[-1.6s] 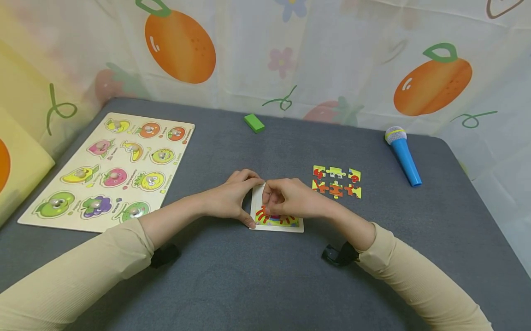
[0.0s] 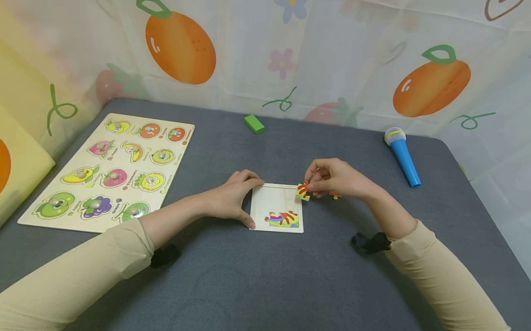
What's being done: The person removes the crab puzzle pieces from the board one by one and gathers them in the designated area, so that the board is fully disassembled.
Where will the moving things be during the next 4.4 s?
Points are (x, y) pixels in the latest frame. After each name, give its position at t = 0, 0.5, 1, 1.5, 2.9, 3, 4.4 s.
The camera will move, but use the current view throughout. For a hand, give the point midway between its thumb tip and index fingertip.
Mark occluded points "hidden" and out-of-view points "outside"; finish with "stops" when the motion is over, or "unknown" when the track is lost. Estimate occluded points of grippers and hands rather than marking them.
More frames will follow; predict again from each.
puzzle corner piece with red crab legs: (303, 192) (315, 199) (318, 202) (317, 204) hidden hidden hidden
right hand: (302, 185) (313, 191) (316, 196) (315, 198) (284, 206) (282, 209) (275, 221)

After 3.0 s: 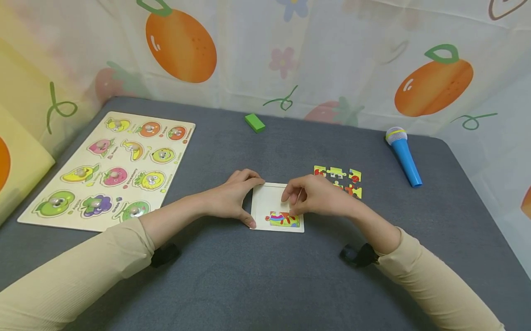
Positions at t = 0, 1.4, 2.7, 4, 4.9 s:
puzzle piece with rainbow stripes: (276, 219) (277, 219) (276, 218) (292, 200) (334, 201)
right hand: (282, 209) (276, 221) (276, 220) (293, 194) (331, 194)

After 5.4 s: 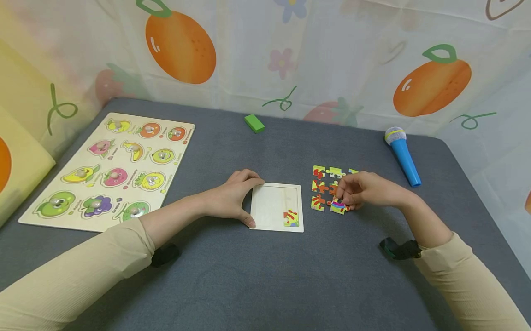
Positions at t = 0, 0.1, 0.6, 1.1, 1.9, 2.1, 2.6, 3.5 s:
right hand: (336, 199) (336, 200) (334, 200) (333, 197) (300, 203) (294, 206) (286, 213) (287, 216)

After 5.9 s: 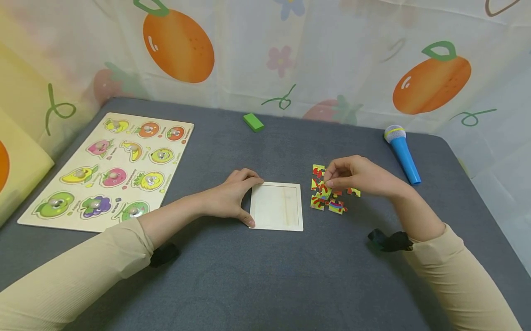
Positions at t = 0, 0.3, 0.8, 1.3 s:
puzzle corner piece with red crab legs: (324, 191) (339, 191) (357, 202) (356, 210)
right hand: (320, 185) (335, 184) (350, 193) (350, 202)

